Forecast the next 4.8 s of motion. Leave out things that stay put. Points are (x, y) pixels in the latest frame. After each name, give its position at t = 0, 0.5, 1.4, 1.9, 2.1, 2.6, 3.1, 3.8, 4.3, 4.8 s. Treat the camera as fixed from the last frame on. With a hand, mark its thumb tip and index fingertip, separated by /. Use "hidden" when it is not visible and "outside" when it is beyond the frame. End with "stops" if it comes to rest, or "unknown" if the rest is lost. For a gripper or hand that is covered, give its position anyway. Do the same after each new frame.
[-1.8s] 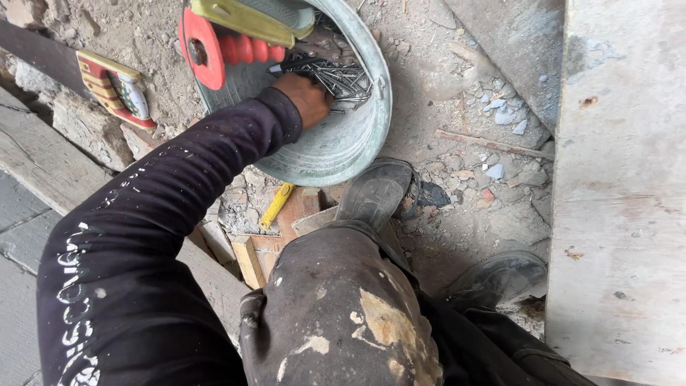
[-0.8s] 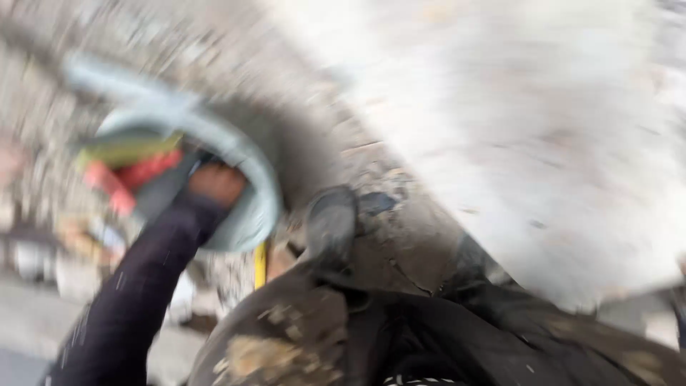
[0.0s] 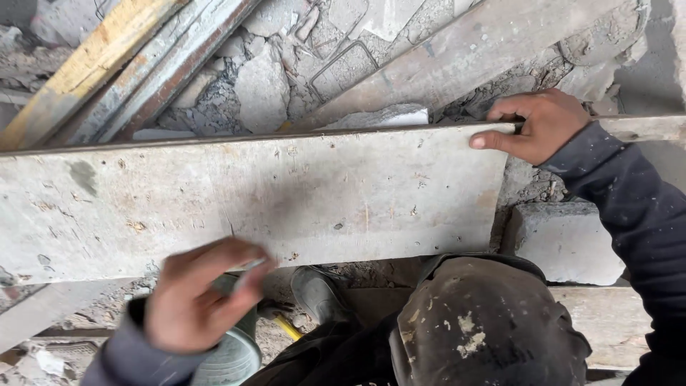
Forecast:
long whitish plywood board: (236, 206) (245, 193) (225, 178) (226, 176) (221, 179) (198, 208) (244, 191) (271, 216) (275, 215) (263, 218)
small bunch of nails: (249, 263) (429, 128) (431, 131) (417, 125) (405, 115) (106, 277) (184, 233) (206, 184) hidden hidden
single steel nail: hidden hidden (443, 132) (437, 149) (432, 148) (429, 148) (439, 146) (449, 146) (458, 132) hidden
long wooden batten: (643, 129) (636, 129) (598, 138) (595, 147) (601, 152) (590, 154) (581, 155) (561, 131) (576, 122) (577, 129)
left hand: (260, 274)/(263, 261) (424, 134)/(425, 122) (427, 142)/(426, 131) (415, 129)/(414, 116) (405, 128)/(404, 115) (111, 284)/(121, 278) (184, 245)/(188, 240) (201, 183)/(202, 184) (196, 177)/(196, 176) (204, 174)/(201, 173)
right hand: (479, 147)/(494, 123) (476, 155)/(493, 124) (450, 135)/(450, 124) (441, 152)/(449, 147) (433, 152)/(439, 148) (432, 151)/(440, 145) (447, 141)/(450, 139) (450, 140)/(458, 134) (460, 123)/(464, 122) (455, 105)/(466, 110)

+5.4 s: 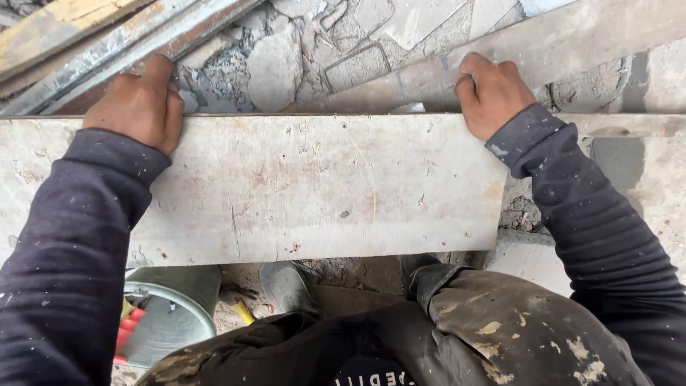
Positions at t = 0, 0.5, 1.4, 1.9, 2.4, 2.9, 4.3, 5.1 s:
long whitish plywood board: (230, 188) (207, 153) (206, 138) (217, 146) (201, 171) (224, 164) (208, 163) (214, 172)
single steel nail: hidden hidden hidden hidden hidden hidden (432, 120) (411, 116)
long wooden batten: (616, 125) (619, 141) (684, 159) (664, 127) (645, 112) (684, 118) (622, 161) (599, 169)
left hand: (168, 89)/(165, 78) (283, 296)/(266, 291) (306, 200)/(301, 190) (298, 205)/(294, 195) (313, 261)/(309, 276) (277, 48)/(239, 46) (249, 44)/(234, 43) (244, 37)/(215, 4)
right hand: (464, 74)/(464, 72) (464, 70)/(466, 72) (481, 66)/(479, 76) (478, 56)/(480, 59) (477, 60)/(479, 62) (476, 50)/(479, 55) (431, 121)/(435, 111) (412, 120)/(415, 115)

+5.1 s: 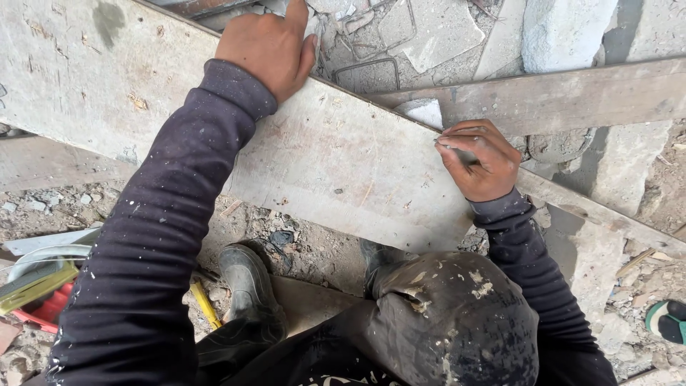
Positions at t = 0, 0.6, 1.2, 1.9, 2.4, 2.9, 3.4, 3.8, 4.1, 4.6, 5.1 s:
long whitish plywood board: (247, 150) (253, 117) (194, 104) (237, 132) (251, 128) (264, 144) (193, 136) (187, 142) (183, 151) (254, 144) (293, 141)
white wedge-shaped concrete block: (421, 112) (421, 112) (410, 53) (462, 46) stops
long wooden batten: (595, 212) (645, 167) (524, 120) (571, 137) (607, 96) (605, 57) (564, 73) (519, 89) (509, 106) hidden hidden
left hand: (310, 38)/(293, 3) (301, 55)/(287, 59) (281, 77)/(268, 81) (266, 65)/(256, 65) (200, 55)/(183, 69) (278, 82)/(268, 90) (283, 83)/(271, 89) (268, 70)/(258, 78) (274, 73)/(266, 79) (121, 234)/(113, 236) (183, 193)/(156, 165)
right hand: (439, 145)/(445, 141) (500, 68)/(497, 57) (442, 81)/(456, 29) (416, 150)/(445, 137) (395, 118)/(431, 110) (448, 79)/(473, 86) (458, 80)/(468, 86) (421, 94)/(424, 92) (384, 89)/(399, 98) unknown

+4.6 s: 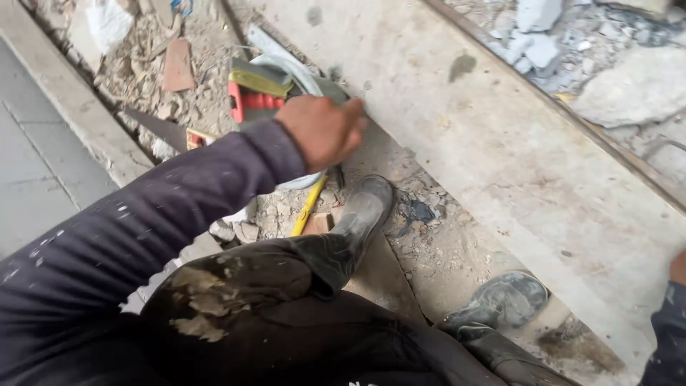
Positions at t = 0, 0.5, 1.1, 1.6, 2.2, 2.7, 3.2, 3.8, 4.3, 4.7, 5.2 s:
long whitish plywood board: (453, 119) (499, 140) (380, 94) (374, 86) (365, 94) (362, 80) (466, 102) (534, 111) (545, 112) (396, 64) (386, 82)
left hand: (362, 132)/(350, 125) (441, 145)/(450, 105) (625, 214)/(660, 182) (618, 209)/(640, 180) (636, 223)/(643, 198) (654, 229)/(633, 199) (678, 221)/(646, 190) (672, 212)/(621, 176) outside/(639, 174) outside/(669, 178) outside/(678, 169)

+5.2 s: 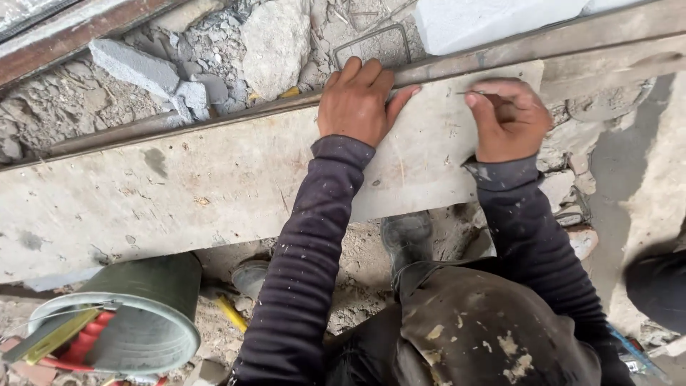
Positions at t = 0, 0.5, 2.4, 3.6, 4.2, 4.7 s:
long whitish plywood board: (204, 188) (218, 198) stops
single steel nail: (467, 93) (465, 93) (488, 131) (483, 140) (484, 136) hidden
yellow-handled claw hammer: (230, 313) (230, 313) (227, 333) (402, 180) (391, 186) (373, 173)
left hand: (416, 93)/(385, 89) (408, 100)/(384, 94) (236, 349)/(229, 346) (429, 199)/(415, 193) (416, 195)/(402, 191) (395, 189)/(375, 189)
right hand: (476, 95)/(484, 88) (461, 96)/(470, 93) (484, 129)/(494, 134) (482, 142)/(495, 142) (487, 140)/(500, 148) (492, 143)/(515, 126)

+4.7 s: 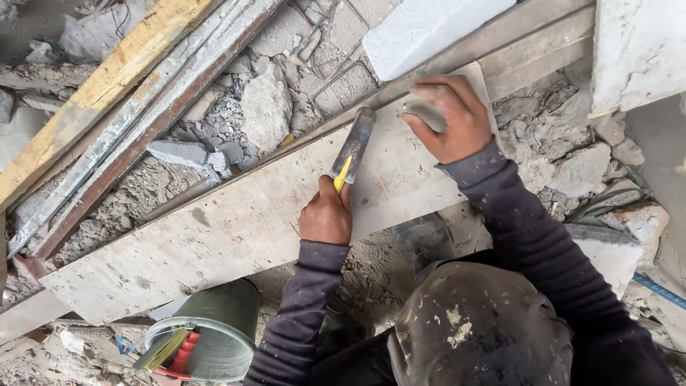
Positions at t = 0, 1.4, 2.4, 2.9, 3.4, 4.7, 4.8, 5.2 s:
long whitish plywood board: (252, 225) (251, 225) (265, 236) (288, 232) (270, 219) (264, 216) (264, 220) (252, 235)
yellow-handled claw hammer: (344, 172) (359, 156) (377, 64) (372, 122) (362, 175) (352, 168) (357, 154) (351, 176)
left hand: (346, 182)/(331, 186) (365, 173)/(348, 170) (366, 87)/(338, 87) (360, 149)/(347, 122) (367, 193)/(357, 193) (358, 177)/(345, 179) (363, 175)/(348, 181) (354, 190)/(337, 194)
right hand: (406, 114)/(416, 91) (441, 176)/(443, 202) (443, 176)/(441, 193) (441, 180)/(445, 204) (445, 178)/(441, 181) (437, 174)/(436, 192) (439, 175)/(436, 179) (427, 177)/(427, 177)

